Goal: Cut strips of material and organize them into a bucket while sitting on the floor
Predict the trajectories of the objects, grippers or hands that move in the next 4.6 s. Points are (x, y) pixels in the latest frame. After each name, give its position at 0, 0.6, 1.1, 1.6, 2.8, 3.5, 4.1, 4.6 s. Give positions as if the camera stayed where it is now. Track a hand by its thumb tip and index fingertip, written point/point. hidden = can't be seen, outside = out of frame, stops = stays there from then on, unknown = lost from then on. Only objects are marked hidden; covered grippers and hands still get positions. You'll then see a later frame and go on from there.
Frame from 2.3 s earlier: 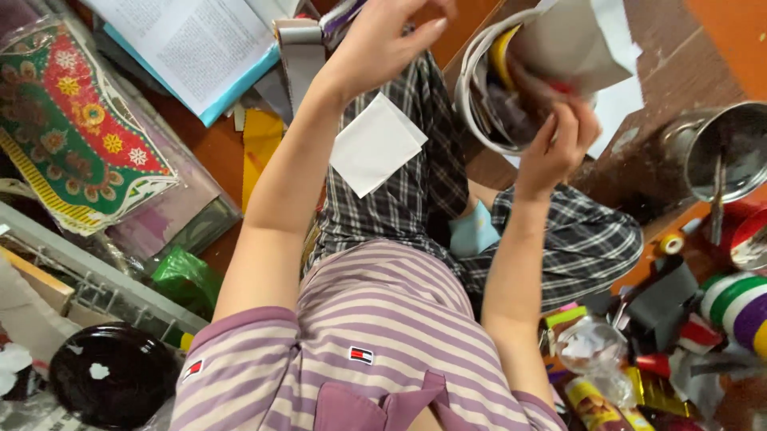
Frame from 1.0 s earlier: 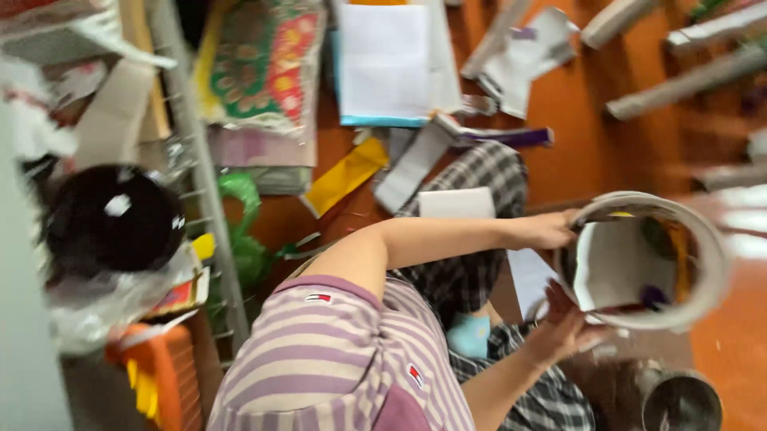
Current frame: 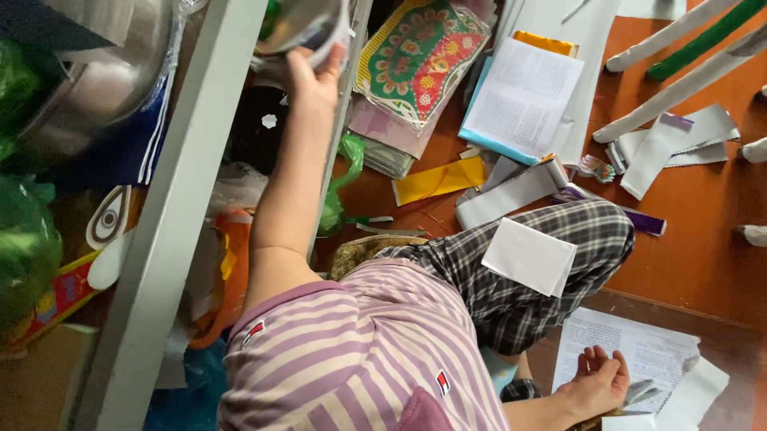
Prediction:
white plastic bucket: (300, 24) (286, 38) (344, 59) hidden hidden hidden hidden hidden
folded stack of white paper: (529, 256) (529, 256) (527, 253) (552, 297) (587, 355) (575, 332) (579, 332) (596, 348)
single white paper square: (629, 423) (629, 423) (629, 423) (629, 423) (629, 423) (629, 423) outside (615, 341)
left hand: (309, 49)/(312, 44) (256, 25)/(257, 36) (528, 227)/(540, 205) (568, 294)/(573, 289) (615, 338)/(611, 333) (608, 334)/(608, 330) (614, 331)/(614, 331) (615, 327)/(609, 330)
right hand: (615, 360)/(614, 353) (602, 355)/(603, 347) (576, 354)/(588, 346) (577, 329)/(599, 332) (615, 391)/(611, 380) (601, 374)/(595, 366) outside (600, 342)/(601, 344)

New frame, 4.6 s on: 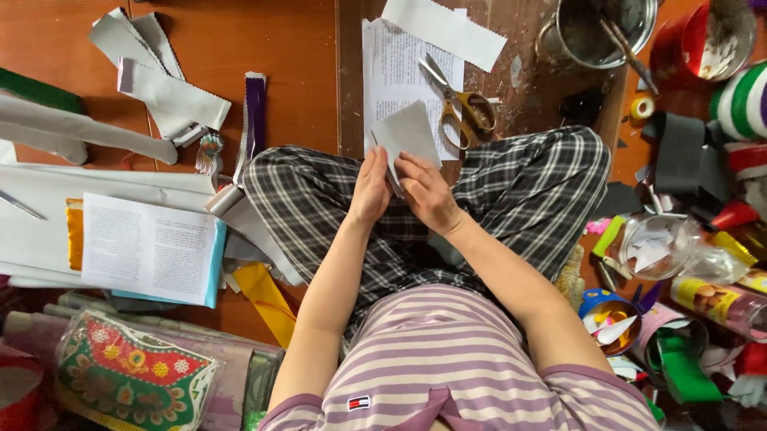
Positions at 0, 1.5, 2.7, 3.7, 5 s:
folded stack of white paper: (407, 138) (426, 158) (429, 152) (416, 140) (425, 144)
single white paper square: (391, 165) (442, 148) (436, 155) (426, 149) (428, 146)
left hand: (378, 144)/(384, 136) (410, 166)/(414, 153) (410, 164)/(415, 153) (400, 157)/(404, 146) (399, 150)/(399, 135)
right hand: (396, 182)/(398, 180) (456, 170)/(453, 162) (451, 162)/(456, 161) (428, 172)/(441, 153) (439, 155)/(442, 157)

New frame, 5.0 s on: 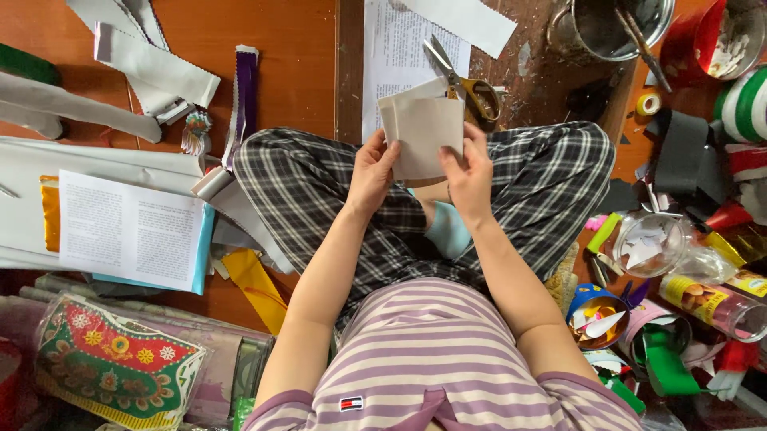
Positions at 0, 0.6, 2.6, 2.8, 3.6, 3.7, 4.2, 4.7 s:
folded stack of white paper: (423, 134) (435, 115) (424, 114) (422, 120) (435, 159) (434, 159) (637, 149) (624, 150)
single white paper square: (429, 138) (386, 125) hidden hidden hidden hidden hidden hidden
left hand: (399, 140)/(398, 124) (366, 129)/(361, 130) unknown
right hand: (440, 148)/(444, 150) (458, 132)/(456, 133) (434, 128)/(444, 111) (435, 145)/(440, 130) (471, 159)/(466, 155) (465, 163)/(467, 153) (677, 168)/(663, 175) (653, 164)/(644, 172)

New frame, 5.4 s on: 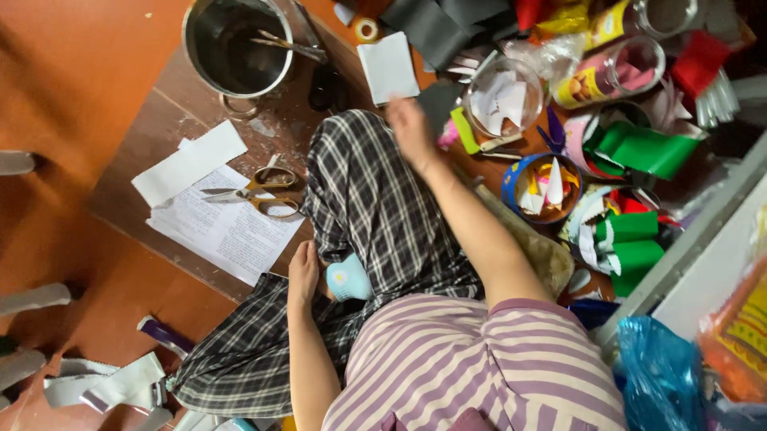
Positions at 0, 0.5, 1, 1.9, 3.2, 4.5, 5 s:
green strip with white backing: (641, 147) (641, 147) (641, 147) (641, 147) (685, 148) (330, 305) (289, 287)
left hand: (313, 243)/(320, 240) (318, 241)/(322, 244) (311, 252)/(305, 255) (317, 259)/(327, 250) (316, 259)/(325, 250) (265, 326)/(259, 320) (191, 347)/(190, 346)
right hand: (389, 111)/(385, 109) (452, 179)/(448, 174) (457, 203)/(451, 201) (477, 196)/(473, 193) (655, 156)/(703, 152) (362, 301)/(327, 284) (382, 224)/(371, 206)

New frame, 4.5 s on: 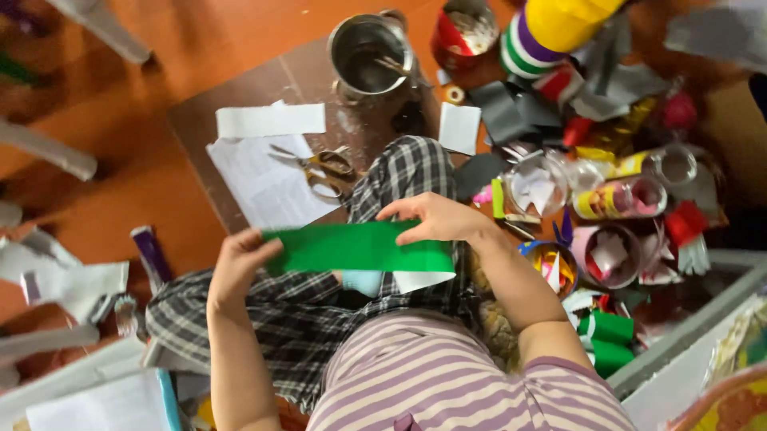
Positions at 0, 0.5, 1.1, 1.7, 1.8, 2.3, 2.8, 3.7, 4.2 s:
green strip with white backing: (357, 248) (322, 225) (324, 219) (335, 215) (340, 213) (342, 209) (275, 238) (298, 171) (255, 253)
left hand: (286, 248)/(283, 241) (211, 236)/(208, 237) (192, 240)/(190, 245) (202, 240)/(198, 245) (199, 242)/(199, 246) (205, 237)/(205, 236) (277, 222)/(273, 209) (256, 244)/(241, 231) (186, 298)/(187, 295)
right hand: (399, 242)/(377, 217) (427, 204)/(423, 188) (469, 181)/(467, 173) (479, 169)/(481, 162) (483, 168)/(483, 168) (471, 168)/(463, 165) (270, 222)/(261, 227) (348, 111)/(356, 104) (325, 170)/(324, 168)

